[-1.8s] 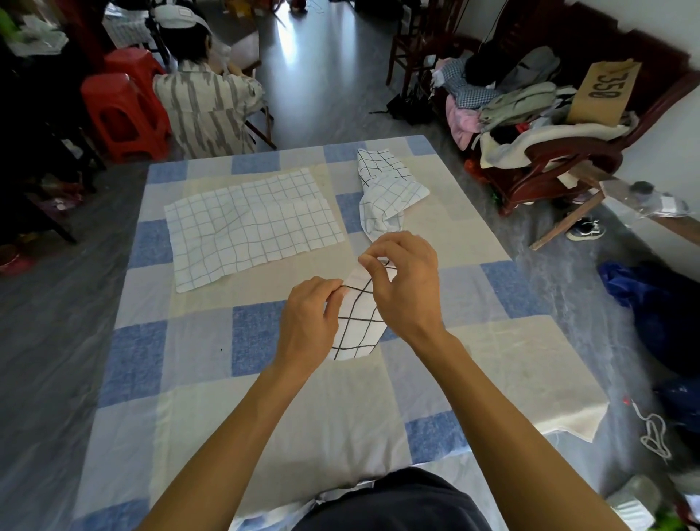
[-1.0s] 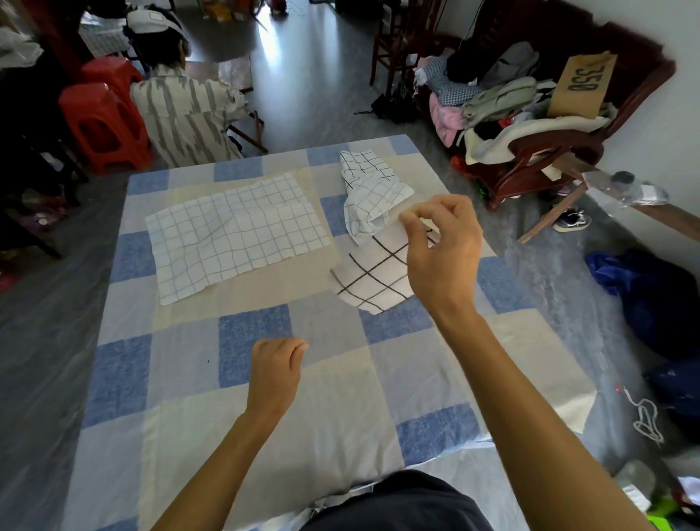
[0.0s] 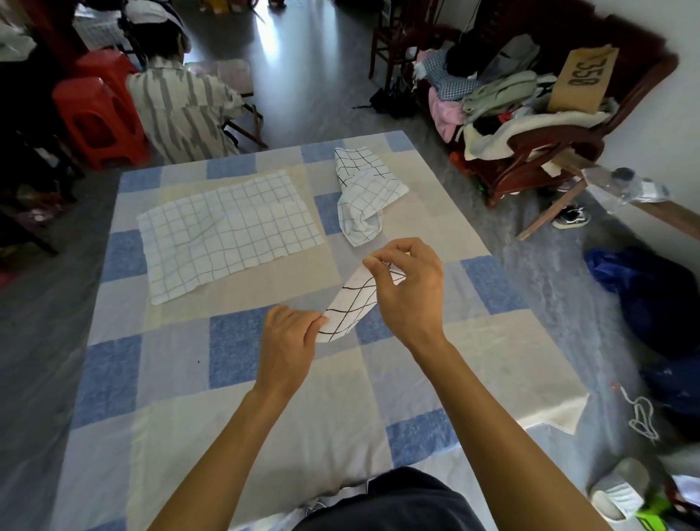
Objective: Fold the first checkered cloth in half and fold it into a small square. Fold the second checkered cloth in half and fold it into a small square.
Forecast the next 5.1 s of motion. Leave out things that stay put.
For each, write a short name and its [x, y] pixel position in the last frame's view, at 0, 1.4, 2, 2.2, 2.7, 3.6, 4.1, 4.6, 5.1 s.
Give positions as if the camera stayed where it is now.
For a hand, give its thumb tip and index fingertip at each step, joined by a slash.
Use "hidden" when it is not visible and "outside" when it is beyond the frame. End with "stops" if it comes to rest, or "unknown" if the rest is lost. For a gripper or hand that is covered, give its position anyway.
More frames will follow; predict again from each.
white black-checkered cloth: [352, 303] [328, 314] [340, 275] [351, 243] [388, 278] [385, 299] stops
white black-checkered cloth: [366, 192] [366, 192] [366, 192] [366, 192] [366, 192] [366, 192] [364, 193] [340, 186] [339, 205]
left hand: [318, 315]/[319, 320] [304, 289]/[304, 283] [313, 253]/[313, 253] [321, 223]/[318, 221] [363, 278]/[367, 276] [355, 249]/[358, 245] [347, 209]/[346, 212] [302, 174]/[297, 180] [380, 219]/[377, 222]
right hand: [369, 256]/[369, 259] [359, 292]/[364, 287] [363, 250]/[365, 248] [373, 221]/[375, 218] [413, 290]/[409, 280] [381, 241]/[378, 233] [366, 230]/[362, 219] [358, 206]/[364, 200] [380, 242]/[371, 228]

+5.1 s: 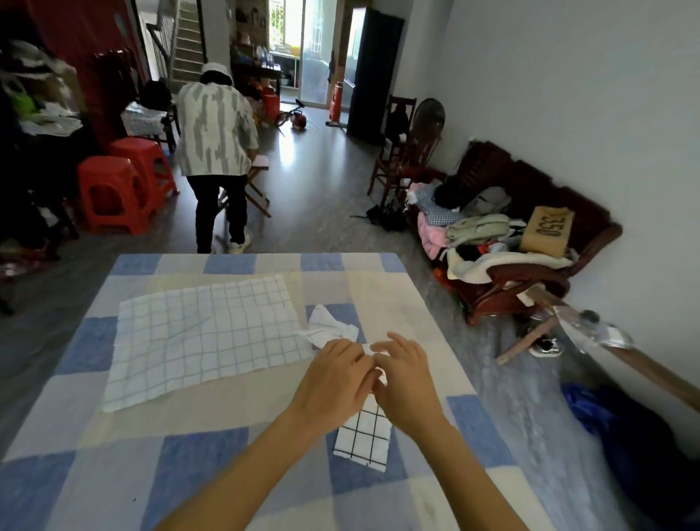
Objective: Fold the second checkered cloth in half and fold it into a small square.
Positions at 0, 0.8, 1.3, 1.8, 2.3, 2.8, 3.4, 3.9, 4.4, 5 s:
white black-checkered cloth: [334, 332] [358, 398] [359, 403] [330, 394] [307, 341] [299, 280] [262, 401] outside outside [259, 511]
left hand: [377, 370]/[373, 370] [380, 414]/[380, 406] [278, 379]/[275, 376] [242, 340]/[237, 337] [222, 266]/[217, 267] [188, 231]/[182, 233] [117, 495]/[113, 488] outside outside [142, 484]/[141, 483]
right hand: [373, 385]/[364, 370] [414, 411]/[415, 412] [435, 379]/[440, 382] [407, 353]/[410, 352] [366, 275]/[370, 278] [377, 233]/[377, 239] [383, 448]/[390, 448] outside outside [332, 428]/[338, 429]

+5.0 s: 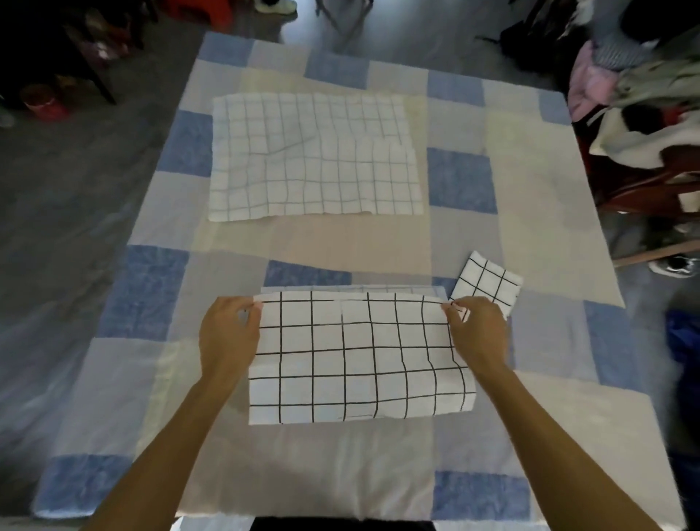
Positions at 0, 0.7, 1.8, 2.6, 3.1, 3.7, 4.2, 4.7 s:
left hand: [254, 303]/[252, 301] [354, 378]/[347, 348] [359, 399]/[340, 359] [317, 405]/[289, 368] [351, 417]/[323, 378] [367, 414]/[356, 369] [368, 408]/[364, 412] [369, 403]/[365, 409]
right hand: [447, 302]/[453, 303] [388, 343]/[392, 319] [395, 389]/[400, 354] [422, 407]/[426, 373] [388, 420]/[391, 385] [392, 399]/[393, 366] [409, 409]/[404, 387] [407, 431]/[404, 405]

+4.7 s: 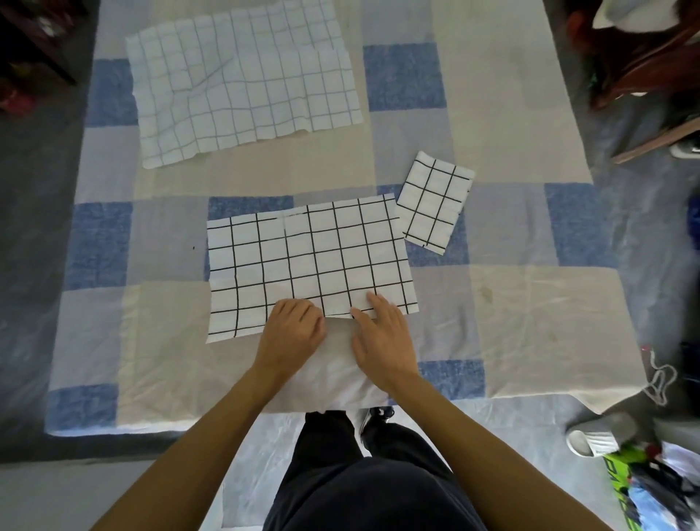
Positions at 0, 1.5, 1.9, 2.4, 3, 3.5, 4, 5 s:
white black-checkered cloth: [310, 266] [425, 307] [421, 312] [399, 299] [365, 292] [388, 247] [383, 249] [378, 243]
left hand: [316, 313]/[314, 319] [402, 271]/[392, 270] [405, 284]/[392, 247] [400, 250]/[405, 239] [353, 236]/[346, 269] [338, 233]/[339, 232] [329, 220]/[310, 252] [359, 225]/[360, 205]
right hand: [359, 334]/[357, 312] [521, 272]/[512, 262] [507, 251]/[485, 253] [478, 214]/[456, 214] [427, 193]/[415, 193] [472, 162]/[451, 169] [504, 152]/[484, 153] [390, 201]/[394, 209]

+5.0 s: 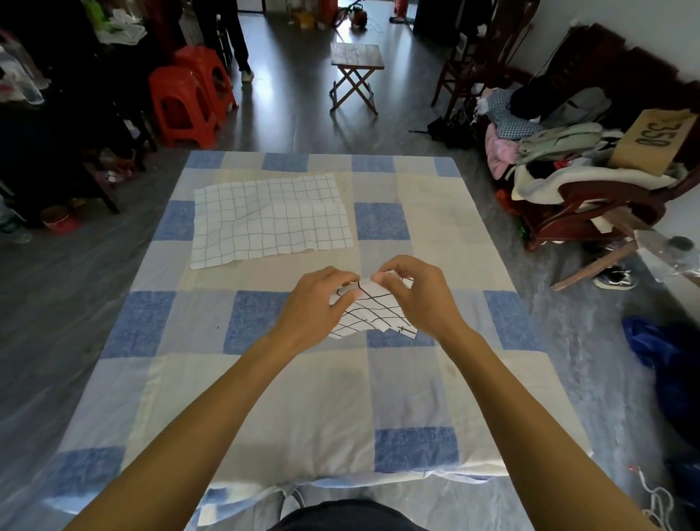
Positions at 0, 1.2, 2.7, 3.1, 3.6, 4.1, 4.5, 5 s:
white black-checkered cloth: [366, 309] [371, 299] [358, 297] [354, 291] [365, 266] [351, 289] [370, 266] [376, 262]
left hand: [356, 289]/[357, 279] [351, 272]/[350, 273] [329, 274]/[321, 264] [330, 256]/[326, 248] [326, 249]/[321, 268] [334, 259]/[333, 267] [318, 265]/[317, 270] [308, 239]/[303, 233]
right hand: [374, 273]/[376, 278] [389, 252]/[386, 261] [375, 269]/[372, 271] [374, 256]/[369, 259] [421, 243]/[427, 226] [374, 232]/[371, 234] [417, 216]/[412, 231] [448, 228]/[439, 228]

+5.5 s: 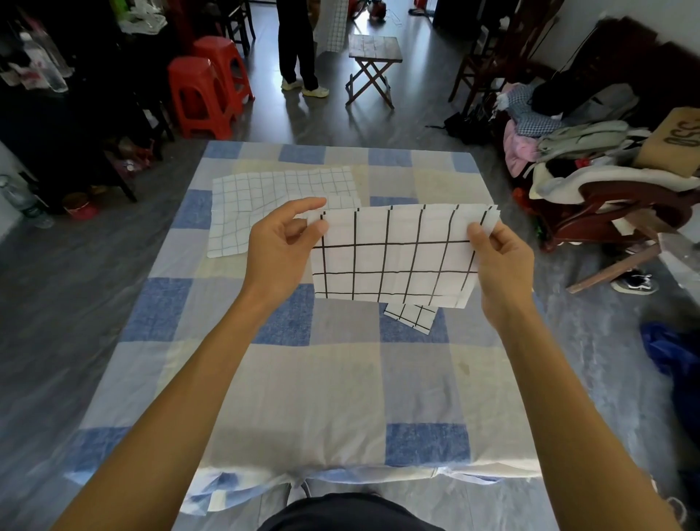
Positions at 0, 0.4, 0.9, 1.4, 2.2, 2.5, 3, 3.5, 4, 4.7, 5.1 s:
white black-checkered cloth: [397, 255] [399, 257] [393, 273] [359, 289] [383, 289] [380, 294] [371, 289] [369, 290] [365, 288] [369, 294] [357, 292]
left hand: [323, 222]/[327, 203] [315, 220]/[323, 203] [327, 226]/[335, 213] [342, 240]/[353, 229] [357, 234]/[362, 200] [357, 237]/[365, 208] [352, 231]/[360, 214] [362, 234]/[371, 211] [351, 237]/[355, 228] [349, 240]/[347, 245] [360, 246]/[355, 247]
right hand: [473, 226]/[465, 219] [476, 230]/[471, 223] [476, 244]/[492, 233] [362, 251]/[361, 256] [379, 239]/[373, 248] [375, 239]/[369, 246] [375, 240]/[370, 248] [370, 238]/[366, 235] [383, 228]/[378, 228] [407, 230]/[421, 208] [374, 247]/[375, 249]

